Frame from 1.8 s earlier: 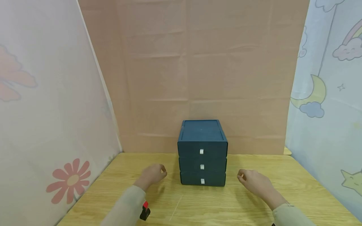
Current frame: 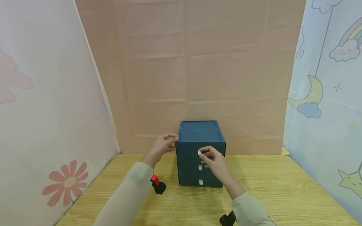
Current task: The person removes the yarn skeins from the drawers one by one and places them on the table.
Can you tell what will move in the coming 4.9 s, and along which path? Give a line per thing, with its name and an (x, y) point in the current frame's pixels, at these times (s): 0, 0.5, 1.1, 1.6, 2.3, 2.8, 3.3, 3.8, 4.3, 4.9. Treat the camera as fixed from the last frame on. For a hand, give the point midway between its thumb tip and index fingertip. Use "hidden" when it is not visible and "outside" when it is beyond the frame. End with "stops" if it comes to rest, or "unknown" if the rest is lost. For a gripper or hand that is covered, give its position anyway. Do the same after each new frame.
dark blue top drawer with white pull tab: (200, 150) (201, 150) (200, 150) (200, 150) (201, 151) (201, 154) (201, 157) (202, 160) (202, 163) (203, 168)
right hand: (202, 154) (202, 154) (202, 154) (202, 154) (202, 156) (203, 160) (203, 167) (203, 172) (202, 177) (203, 183)

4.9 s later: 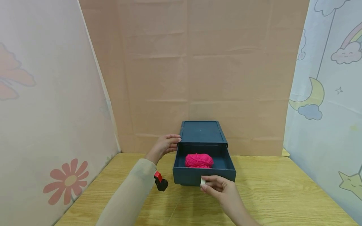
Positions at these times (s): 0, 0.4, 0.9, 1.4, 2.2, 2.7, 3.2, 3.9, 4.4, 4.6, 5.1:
plump hot pink yarn skein: (199, 161) (199, 161) (199, 161) (199, 161) (199, 161) (199, 161) (199, 161) (201, 164) (203, 153) (207, 142) (232, 127)
right hand: (205, 183) (205, 187) (205, 187) (211, 187) (213, 140) (204, 150) (203, 159) (203, 163) (208, 151) (214, 140) (239, 125)

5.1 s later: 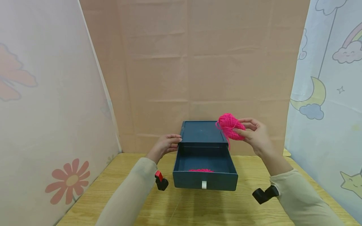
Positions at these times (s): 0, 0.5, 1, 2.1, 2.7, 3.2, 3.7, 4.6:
plump hot pink yarn skein: (232, 127) (246, 147) (246, 171) (242, 184) stops
right hand: (239, 126) (252, 146) (252, 173) (250, 185) (247, 183) (247, 180) (254, 155) (214, 143)

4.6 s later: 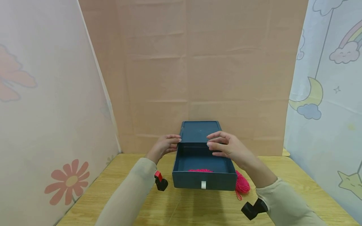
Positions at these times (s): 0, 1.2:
right hand: (212, 142) (199, 173)

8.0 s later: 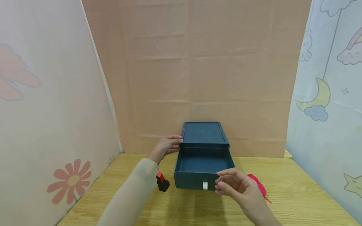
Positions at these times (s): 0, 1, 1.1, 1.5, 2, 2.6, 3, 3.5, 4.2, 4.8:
dark blue top drawer with white pull tab: (206, 173) (206, 174) (206, 174) (206, 173) (207, 171) (207, 166) (207, 161) (207, 156) (206, 151) (206, 151)
right hand: (223, 181) (208, 191) (208, 191) (208, 189) (208, 187) (208, 181) (209, 173) (208, 164) (208, 157) (207, 156)

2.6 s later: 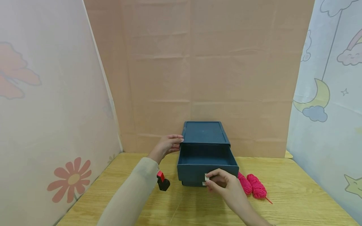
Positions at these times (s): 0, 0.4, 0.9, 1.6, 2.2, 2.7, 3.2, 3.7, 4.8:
dark blue top drawer with white pull tab: (208, 166) (208, 161) (207, 156) (206, 152) stops
right hand: (209, 182) (209, 174) (209, 165) (208, 157) (207, 156) (207, 156) (209, 157) (212, 170) (208, 172)

